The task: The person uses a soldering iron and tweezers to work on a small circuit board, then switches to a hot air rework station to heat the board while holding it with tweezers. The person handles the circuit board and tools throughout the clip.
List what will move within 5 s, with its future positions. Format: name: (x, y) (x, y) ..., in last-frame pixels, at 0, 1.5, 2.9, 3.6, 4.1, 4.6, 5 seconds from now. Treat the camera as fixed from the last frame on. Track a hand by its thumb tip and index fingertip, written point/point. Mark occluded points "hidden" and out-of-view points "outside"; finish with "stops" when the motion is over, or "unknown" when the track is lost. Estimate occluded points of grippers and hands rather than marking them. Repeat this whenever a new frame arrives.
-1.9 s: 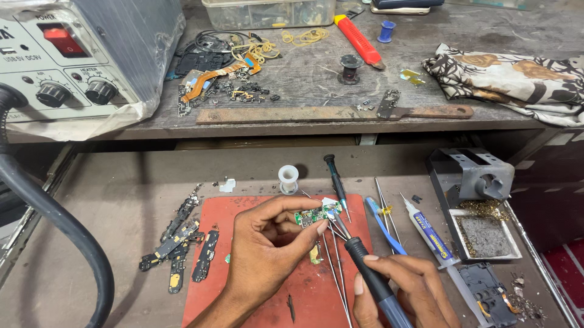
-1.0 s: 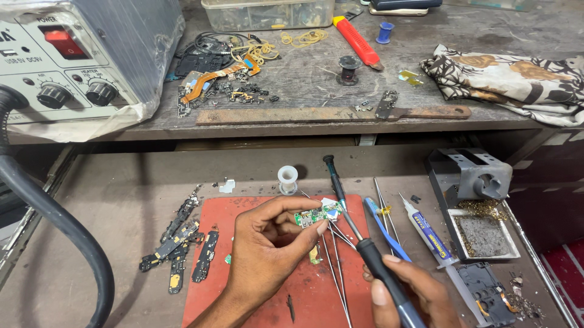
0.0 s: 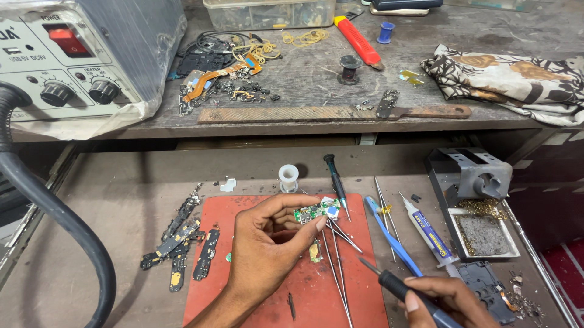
blue and black soldering iron: (424, 308) (383, 281) (372, 283) stops
right hand: (411, 285)/(419, 279) (364, 263)/(387, 248) (351, 261)/(371, 250) (353, 260)/(370, 247) stops

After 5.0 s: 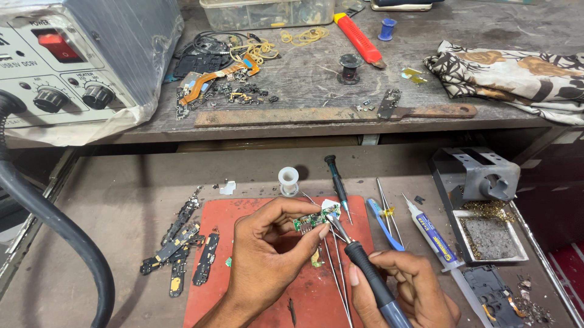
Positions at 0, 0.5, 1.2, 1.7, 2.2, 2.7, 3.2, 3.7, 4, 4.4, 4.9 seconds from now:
small green circuit board: (315, 220) (314, 220) (314, 220) (314, 219) (314, 219) (314, 219) (313, 219) (314, 220) (309, 215) (306, 213) (305, 212)
blue and black soldering iron: (378, 289) (378, 289) (376, 291) (376, 290) (374, 291) (374, 292) (374, 291) (399, 289) (385, 286) (356, 292) (405, 292)
long metal tweezers: (336, 270) (336, 270) (336, 270) (336, 270) (336, 270) (336, 270) (336, 270) (336, 270) (336, 270) (335, 266) (358, 264)
left hand: (324, 231)/(320, 211) (323, 231)/(319, 212) (324, 231)/(320, 211) (324, 231)/(320, 211) (324, 231)/(320, 211) (323, 231)/(319, 211) (323, 230)/(319, 210) (325, 231)/(321, 211) (319, 226)/(314, 205) (316, 222)/(310, 202) (315, 222)/(309, 201)
right hand: (359, 265)/(376, 254) (357, 266)/(377, 255) (353, 266)/(373, 254) (352, 267)/(373, 253) (354, 266)/(374, 252) (352, 266)/(372, 251) (352, 266)/(371, 251) (376, 264)/(398, 242) (342, 265)/(361, 250) (339, 287)/(343, 257) (359, 270)/(395, 252)

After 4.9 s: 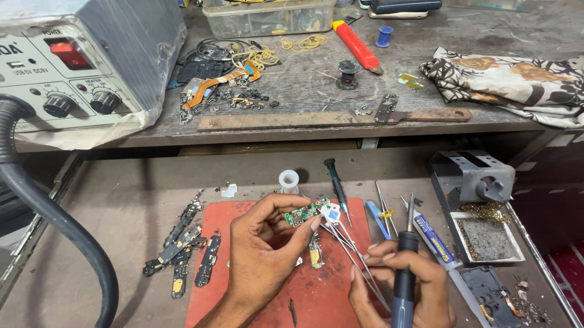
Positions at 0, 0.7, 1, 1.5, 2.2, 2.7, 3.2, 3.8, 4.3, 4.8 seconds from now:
blue and black soldering iron: (403, 292) (406, 299) (401, 300) (398, 299) (400, 300) (392, 300) (392, 298) (391, 298) (392, 300) (350, 302)
long metal tweezers: (358, 264) (361, 260) (358, 261) (357, 259) (358, 259) (353, 257) (354, 258) (354, 258) (354, 262) (319, 271)
right hand: (358, 270)/(393, 252) (357, 266)/(401, 266) (357, 267)/(398, 265) (356, 266)/(397, 262) (355, 265)/(398, 263) (349, 265)/(390, 266) (352, 263)/(390, 262) (352, 264)/(388, 261) (351, 266)/(388, 264) (327, 281)/(334, 279)

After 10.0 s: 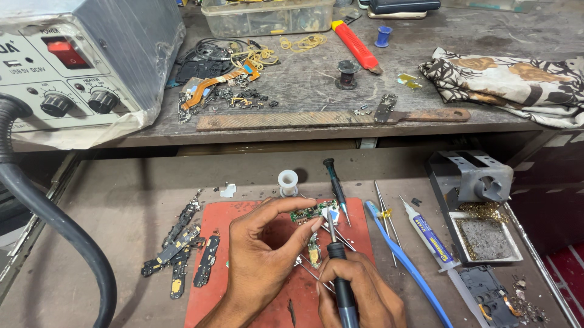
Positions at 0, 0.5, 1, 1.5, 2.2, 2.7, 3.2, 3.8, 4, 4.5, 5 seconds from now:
small green circuit board: (311, 213) (311, 213) (301, 203) (311, 213) (315, 216) (315, 216) (315, 215) (309, 209) (309, 209) (312, 212) (314, 213)
blue and black soldering iron: (344, 298) (343, 297) (369, 303) (397, 306) (393, 303) (393, 303) (393, 303) (389, 298) (382, 297) (387, 299) (453, 295)
long metal tweezers: (314, 274) (314, 273) (334, 272) (359, 261) (359, 257) (358, 257) (359, 257) (357, 260) (350, 265) (341, 273) (343, 294)
left hand: (316, 224)/(315, 202) (316, 224)/(314, 202) (310, 216)/(304, 193) (317, 224)/(315, 205) (320, 227)/(320, 205) (320, 228)/(320, 205) (320, 226)/(320, 205) (315, 221)/(310, 200) (314, 222)/(311, 200) (316, 223)/(315, 202) (319, 225)/(317, 203)
right hand: (321, 283)/(328, 271) (320, 284)/(327, 272) (336, 274)/(355, 275) (356, 272)/(393, 274) (355, 266)/(389, 270) (356, 266)/(389, 269) (356, 266)/(390, 269) (356, 266)/(385, 266) (355, 271)/(371, 268) (355, 279)/(370, 267) (429, 269)/(446, 258)

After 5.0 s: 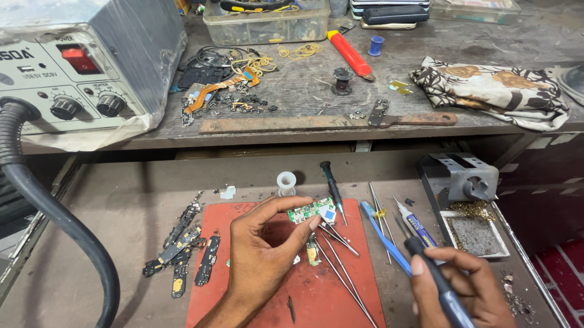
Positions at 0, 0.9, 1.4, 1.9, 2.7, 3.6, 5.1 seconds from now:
small green circuit board: (310, 210) (318, 220) (316, 218) (320, 227) (310, 233) (306, 239) (306, 242)
blue and black soldering iron: (442, 288) (507, 264) (450, 257) (399, 255) (371, 252) (372, 258) (375, 256)
left hand: (315, 222)/(313, 201) (321, 231)/(320, 213) (320, 227)/(318, 208) (323, 235)/(320, 220) (315, 240)/(311, 231) (310, 245)/(306, 238) (313, 250)/(309, 236)
right hand: (419, 264)/(434, 253) (486, 234)/(501, 242) (420, 237)/(425, 225) (368, 235)/(370, 214) (336, 234)/(345, 212) (337, 233)/(344, 216) (344, 237)/(349, 213)

